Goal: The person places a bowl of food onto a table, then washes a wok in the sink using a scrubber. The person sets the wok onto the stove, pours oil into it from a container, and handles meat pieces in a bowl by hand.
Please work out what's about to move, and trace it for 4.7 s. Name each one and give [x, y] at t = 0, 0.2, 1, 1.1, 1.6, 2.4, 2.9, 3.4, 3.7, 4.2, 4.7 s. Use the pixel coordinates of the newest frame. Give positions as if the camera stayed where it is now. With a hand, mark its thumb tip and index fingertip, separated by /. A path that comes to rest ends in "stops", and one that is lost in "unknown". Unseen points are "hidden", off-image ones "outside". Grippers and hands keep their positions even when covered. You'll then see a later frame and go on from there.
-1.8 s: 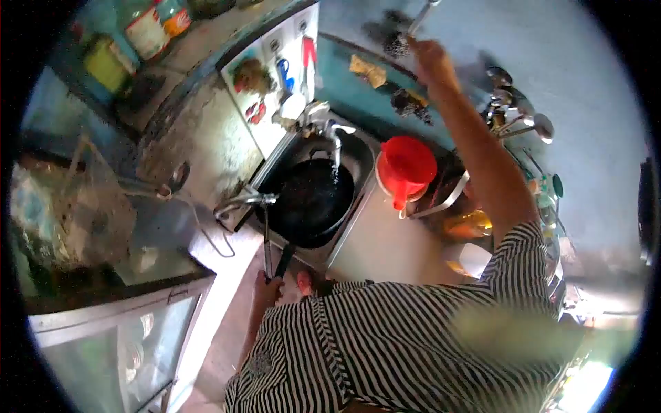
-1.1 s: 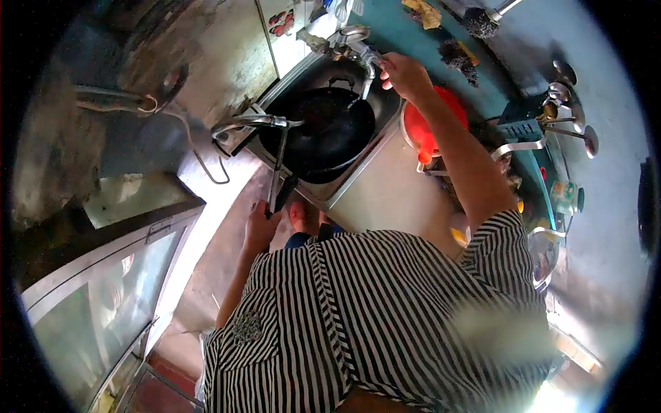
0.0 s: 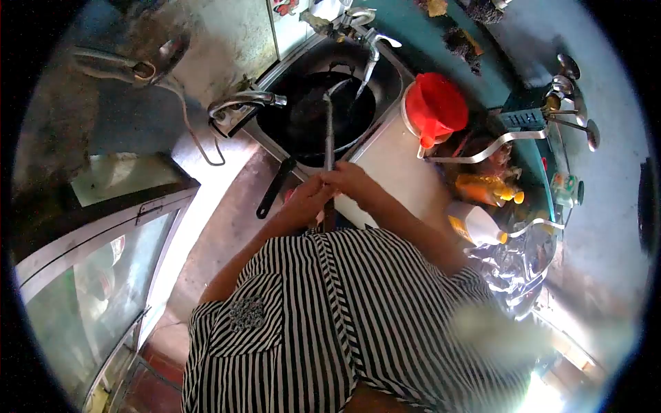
large black wok: [316, 117] [316, 117] [341, 117] [345, 117] [331, 121] [323, 117] [324, 117] [330, 115] [342, 122] [357, 128] [416, 166]
long metal spatula: [329, 139] [356, 142] [360, 132] [356, 131] [357, 146] [360, 112] [406, 112] [432, 143] [419, 147] [440, 210] [438, 335]
left hand: [330, 187]/[331, 186] [293, 186]/[289, 166] [293, 183]/[277, 187] [293, 187]/[279, 189] [285, 203]/[282, 200] [299, 203]/[295, 193] [291, 201]/[288, 193] [303, 200]/[297, 199] [307, 203]/[305, 206] [287, 222]/[282, 223] [313, 295]/[320, 292]
right hand: [320, 176]/[322, 179] [357, 162]/[357, 167] [373, 184]/[371, 181] [370, 184]/[367, 178] [379, 196]/[378, 193] [390, 132]/[381, 117] [459, 161]/[458, 139] [429, 194]/[439, 187] [412, 204]/[421, 196] [396, 282]/[411, 271] [382, 364]/[398, 357]

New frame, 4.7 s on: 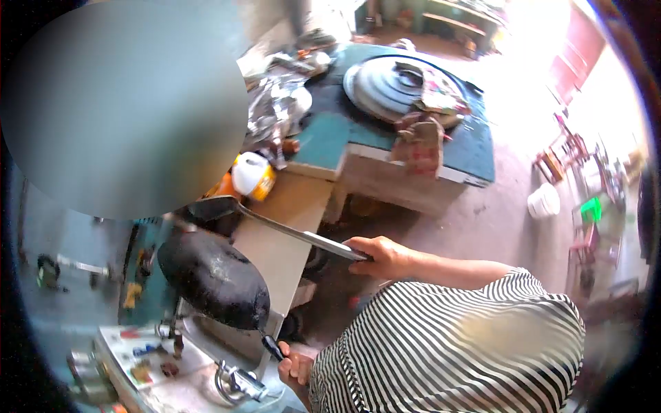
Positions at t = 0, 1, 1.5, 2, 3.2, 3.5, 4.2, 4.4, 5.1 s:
large black wok: [214, 279] [517, 115] [540, 107] [523, 81] [464, 25] [444, 7] outside outside outside
long metal spatula: [289, 230] [557, 146] [569, 179] [551, 89] [485, 25] [467, 13] outside outside outside
left hand: [286, 359]/[286, 353] [526, 156]/[527, 157] [540, 120]/[541, 119] [532, 95]/[532, 94] [479, 34]/[480, 35] [462, 14]/[460, 15] outside outside outside
right hand: [354, 269]/[344, 250] [555, 174]/[555, 170] [565, 186]/[564, 188] [558, 105]/[557, 103] [495, 32]/[493, 32] [475, 19]/[474, 19] outside outside outside

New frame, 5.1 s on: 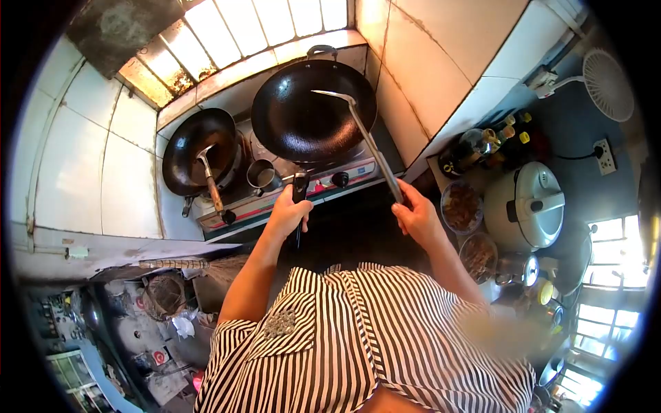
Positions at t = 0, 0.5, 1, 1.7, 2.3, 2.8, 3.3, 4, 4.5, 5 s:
long metal spatula: [369, 139] [337, 134] [331, 138] stops
black power plug: [598, 153] [598, 153] [599, 153] [601, 154] [597, 150] [557, 122] hidden hidden hidden hidden
left hand: [311, 205]/[308, 193] [305, 192]/[305, 183] [294, 183]/[293, 179] [276, 178]/[272, 170] [280, 217]/[277, 209] [299, 197]/[298, 188] [388, 203]/[386, 196] [431, 233]/[429, 232] [452, 250]/[447, 243] [462, 257]/[461, 254]
right hand: [396, 208]/[395, 184] [361, 170]/[355, 152] [399, 187]/[398, 179] [598, 155]/[602, 165] [596, 143]/[602, 167] [554, 117]/[561, 123] [568, 181]/[565, 177] [492, 281]/[490, 286] [508, 286]/[501, 285] [503, 290]/[511, 296]

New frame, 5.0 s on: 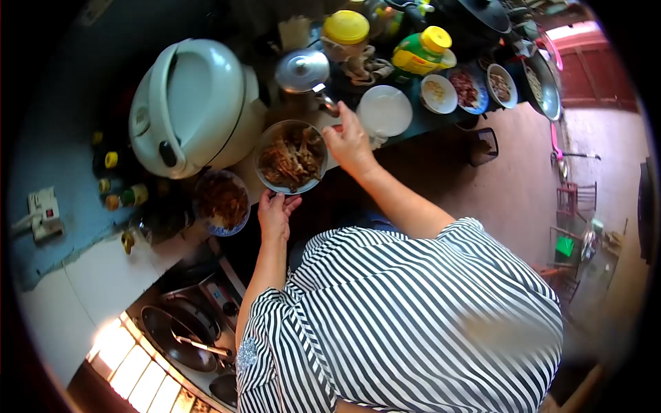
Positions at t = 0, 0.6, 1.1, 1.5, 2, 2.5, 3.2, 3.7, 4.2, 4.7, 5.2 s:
long metal spatula: [199, 345] [199, 345] [199, 345] [199, 345] [199, 345] [199, 345] [199, 345] [199, 345] [197, 345] [205, 360] [220, 372]
beige dishcloth: [364, 68] [364, 68] [364, 68] [364, 68] [364, 68] [356, 63] [382, 31] [263, 332] [213, 308] [147, 358] [177, 345]
left hand: [280, 191]/[279, 184] [291, 214]/[289, 208] [306, 272]/[306, 282] [334, 274]/[337, 284] [326, 313]/[328, 320] [307, 303]/[302, 300] [320, 281]/[317, 276] [256, 362]/[249, 345] [211, 351]/[216, 343] [250, 377]/[249, 375] [270, 390]/[274, 384]
right hand: [327, 128]/[340, 105] [358, 206]/[354, 200] [431, 195]/[426, 193] [414, 184]/[409, 184] [353, 181]/[348, 177] [363, 72]/[364, 59] [442, 15]/[404, 5] [267, 378]/[238, 357] [198, 343]/[187, 326] [149, 378]/[138, 370] [157, 358]/[170, 369]

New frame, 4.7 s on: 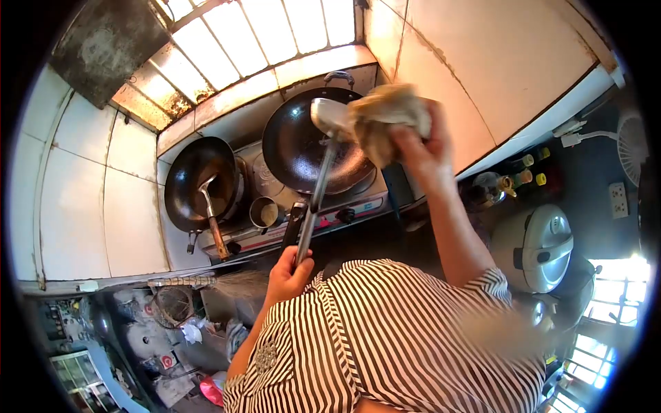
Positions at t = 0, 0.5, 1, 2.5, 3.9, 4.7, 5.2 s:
long metal spatula: [320, 186] [305, 208] [216, 218] [230, 209] [233, 208] [247, 194] [402, 288]
beige dishcloth: [387, 122] [355, 158] [357, 94] [351, 161] [300, 133] [381, 276] [473, 296]
left hand: [310, 261]/[308, 256] [295, 290]/[296, 290] [267, 272]/[263, 272] [279, 253]/[272, 244] [278, 253]/[271, 245] [289, 269]/[282, 258] [346, 312]/[339, 302]
right hand: [397, 127]/[400, 108] [360, 124]/[332, 132] [350, 86]/[350, 81] [339, 152]/[335, 150] [299, 123]/[292, 120] [390, 290]/[388, 274] [471, 329]/[487, 324]

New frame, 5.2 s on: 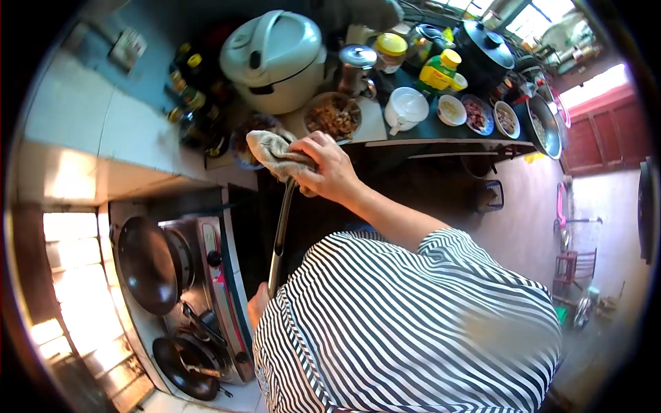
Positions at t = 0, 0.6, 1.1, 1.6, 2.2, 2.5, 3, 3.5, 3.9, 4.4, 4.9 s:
long metal spatula: [282, 222] [318, 190] [325, 171] [370, 116] [234, 234] [199, 246] [169, 254] [219, 221] [208, 238] [196, 292] [209, 317]
steel oil pot with lid: [355, 68] [355, 68] [355, 68] [355, 68] [355, 68] [355, 68] [355, 68] [353, 67] [356, 67] [287, 143] [170, 250]
beige dishcloth: [279, 155] [405, 108] [397, 77] [397, 77] [397, 77] [397, 77] [397, 77] hidden hidden hidden hidden
left hand: [278, 293]/[270, 294] [317, 249]/[305, 245] [321, 234]/[315, 236] [345, 190]/[334, 181] [267, 211]/[275, 199] [227, 232]/[232, 215] [205, 267]/[211, 260] [280, 241]/[282, 243] [273, 250]/[271, 248] [253, 293]/[257, 296] [268, 326]/[270, 326]
right hand: [300, 170]/[296, 148] [430, 87]/[411, 81] [385, 120]/[377, 116] [345, 150]/[341, 151] [298, 220]/[286, 208] [268, 237]/[265, 230] [375, 88]/[381, 80] [367, 75]/[365, 85] [374, 76]/[370, 87] [328, 128]/[352, 141] [170, 231]/[188, 225]

